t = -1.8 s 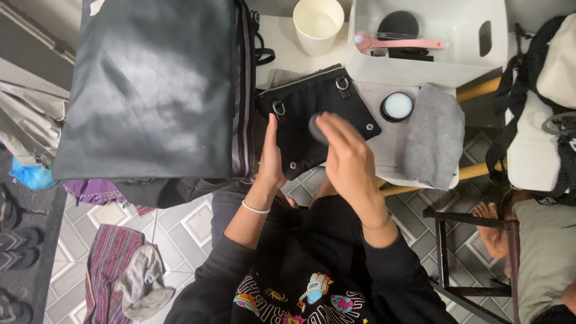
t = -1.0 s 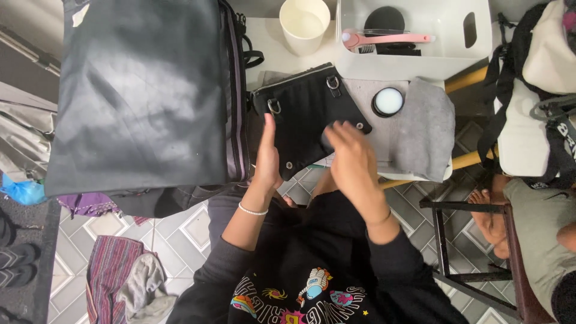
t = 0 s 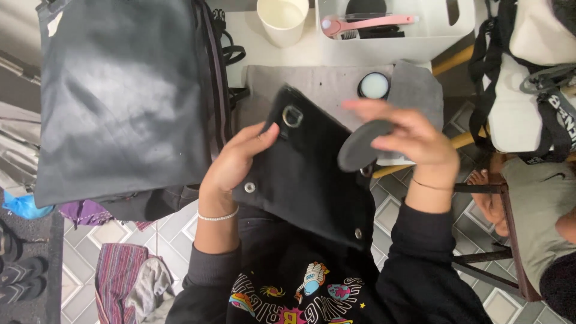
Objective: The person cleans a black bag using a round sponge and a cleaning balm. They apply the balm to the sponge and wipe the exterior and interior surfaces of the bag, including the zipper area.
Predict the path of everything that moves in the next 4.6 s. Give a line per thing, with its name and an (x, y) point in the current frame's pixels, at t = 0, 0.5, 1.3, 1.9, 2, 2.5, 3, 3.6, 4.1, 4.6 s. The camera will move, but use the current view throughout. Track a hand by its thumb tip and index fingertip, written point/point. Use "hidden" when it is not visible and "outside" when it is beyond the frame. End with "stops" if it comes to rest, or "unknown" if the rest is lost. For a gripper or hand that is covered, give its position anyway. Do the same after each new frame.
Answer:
small black zippered pouch: (308, 171) (302, 143) (303, 140) (287, 146) (287, 143) (299, 125) (302, 122) (293, 123) stops
round dark grey sponge: (364, 145) (333, 144) (290, 140) (362, 146) (383, 133) (409, 131) (414, 122) (397, 86) (383, 85) (410, 78)
left hand: (278, 130)/(277, 125) (265, 132)/(283, 121) (252, 116)/(291, 106) (232, 111)/(272, 102) (238, 105)/(287, 99) (260, 83)/(281, 92) (278, 81)/(272, 74) (366, 114)/(359, 57) (371, 106)/(362, 72) (379, 103)/(364, 74)
right hand: (371, 140)/(358, 121) (343, 143)/(339, 131) (300, 146)/(278, 124) (372, 144)/(371, 123) (398, 128)/(389, 118) (411, 131)/(421, 112) (412, 120)/(424, 108) (411, 95)/(389, 75) (390, 87)/(375, 82) (405, 83)/(401, 69)

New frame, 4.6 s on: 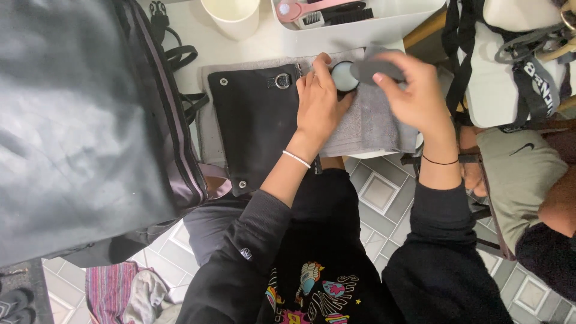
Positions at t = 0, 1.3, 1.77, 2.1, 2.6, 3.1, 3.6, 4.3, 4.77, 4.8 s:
small black zippered pouch: (262, 126) (273, 128) (266, 139) (277, 140) (281, 148) (279, 144) (282, 149) stops
round dark grey sponge: (382, 68) (331, 113) (260, 113) (250, 134) (259, 142) (269, 186) (260, 141) (282, 151) (267, 160) (267, 163)
left hand: (352, 94)/(332, 65) (242, 108)/(252, 99) (211, 108)/(238, 84) (214, 106)/(233, 72) (216, 98)/(264, 87) (220, 98)/(262, 79) (222, 102)/(265, 79) (222, 103)/(266, 78) (223, 100)/(263, 72) (223, 101)/(263, 72)
right hand: (377, 75)/(371, 59) (333, 112)/(338, 95) (280, 119)/(252, 103) (252, 142)/(230, 128) (258, 150)/(238, 137) (277, 188)/(250, 185) (267, 147)/(241, 137) (303, 158)/(273, 145) (270, 169)/(251, 154) (270, 172)/(251, 157)

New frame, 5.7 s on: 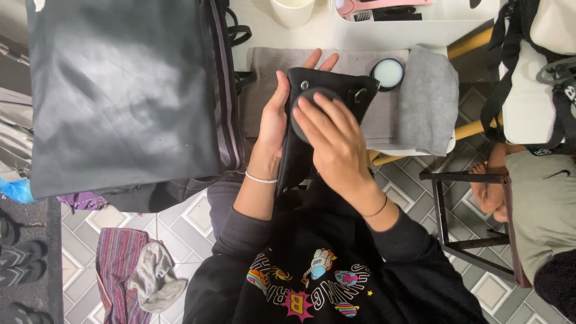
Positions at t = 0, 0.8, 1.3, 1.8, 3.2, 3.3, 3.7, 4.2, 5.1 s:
small black zippered pouch: (324, 131) (320, 127) (318, 126) (318, 125) (313, 113) (316, 120) (319, 134) (322, 142) (319, 140)
round dark grey sponge: (316, 114) (313, 112) (317, 133) (302, 142) (368, 100) (383, 95) (351, 84) (346, 86) (338, 128)
left hand: (280, 71)/(320, 52) (271, 68)/(303, 47) (271, 67)/(304, 45) (274, 66)/(300, 44) (264, 92)/(305, 81) (272, 93)/(310, 85) (281, 98)/(318, 97) (295, 156)/(311, 152) (289, 140)/(311, 142)
right hand: (320, 122)/(296, 109) (314, 124)/(301, 102) (333, 142)/(309, 123) (301, 150)/(286, 136) (377, 105)/(374, 93) (391, 96)/(389, 87) (356, 91)/(358, 77) (348, 92)/(346, 73) (344, 140)/(328, 122)

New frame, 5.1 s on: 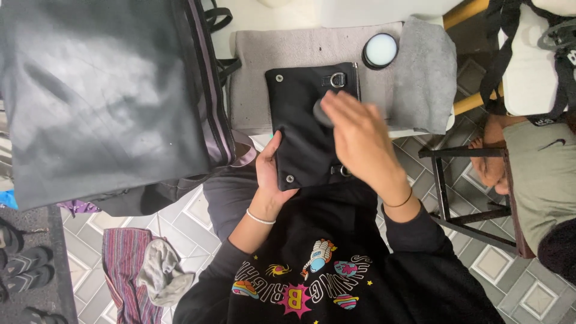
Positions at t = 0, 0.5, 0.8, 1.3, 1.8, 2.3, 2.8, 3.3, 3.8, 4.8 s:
round dark grey sponge: (331, 112) (315, 117) (297, 145) (299, 80) (362, 68) (325, 163) (344, 144) (340, 157) (362, 156) (323, 126)
left hand: (281, 127)/(305, 128) (275, 121)/(306, 119) (273, 126)/(298, 124) (272, 123)/(301, 112) (269, 118)/(303, 120) (272, 121)/(303, 121) (271, 121)/(304, 120) (270, 120)/(303, 120) (269, 121)/(302, 121) (266, 121)/(301, 121)
right hand: (339, 124)/(321, 105) (329, 131)/(303, 112) (307, 157)/(284, 149) (307, 91)/(282, 78) (360, 71)/(353, 55) (342, 173)/(314, 168) (351, 161)/(323, 150) (354, 172)/(322, 169) (367, 169)/(343, 160) (327, 138)/(304, 129)

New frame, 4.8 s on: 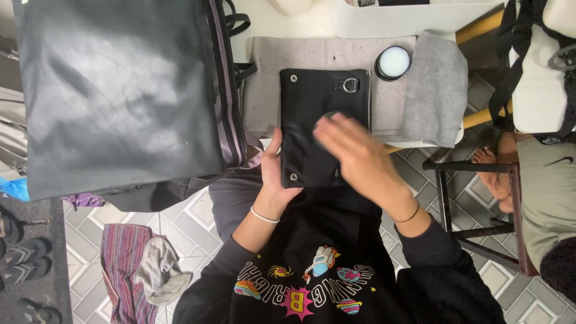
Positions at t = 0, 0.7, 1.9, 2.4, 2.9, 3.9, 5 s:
small black zippered pouch: (325, 128) (325, 124) (322, 107) stops
round dark grey sponge: (334, 131) (304, 132) (307, 83) (292, 155) (294, 139) (304, 86) (297, 145)
left hand: (277, 124)/(312, 125) (269, 120)/(310, 122) (252, 133)/(299, 116) (260, 141)/(295, 132) (257, 135)/(292, 129) (250, 131)/(299, 117) (255, 132)/(288, 130)
right hand: (338, 143)/(315, 133) (306, 151)/(287, 146) (316, 92)/(294, 76) (301, 163)/(279, 162) (299, 155)/(276, 146) (314, 93)/(290, 81) (290, 168)/(275, 154)

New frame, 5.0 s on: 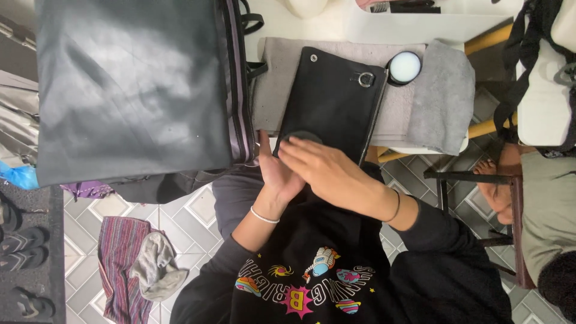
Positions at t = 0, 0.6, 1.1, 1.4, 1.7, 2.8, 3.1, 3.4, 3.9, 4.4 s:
small black zippered pouch: (331, 111) (332, 109) (328, 107) (330, 108) (327, 109) (330, 107) (319, 104) (316, 102) (311, 101) (309, 98)
round dark grey sponge: (303, 148) (340, 149) (395, 138) (379, 121) (368, 147) (413, 119) (388, 116) (392, 114) stops
left hand: (262, 133)/(295, 133) (255, 125)/(308, 116) (257, 130)/(300, 116) (312, 137)/(314, 124) (313, 145)/(305, 137) (357, 156)/(353, 159) (353, 159)/(349, 152) (348, 154)/(348, 145) (339, 163)/(339, 154) (341, 158)/(340, 155)
right hand: (295, 170)/(282, 157) (347, 162)/(317, 153) (396, 147)/(391, 129) (382, 131)/(369, 117) (373, 158)/(349, 155) (423, 117)/(438, 107) (397, 110)/(407, 101) (405, 106)/(406, 97) (358, 152)/(354, 147) (407, 109)/(406, 100)

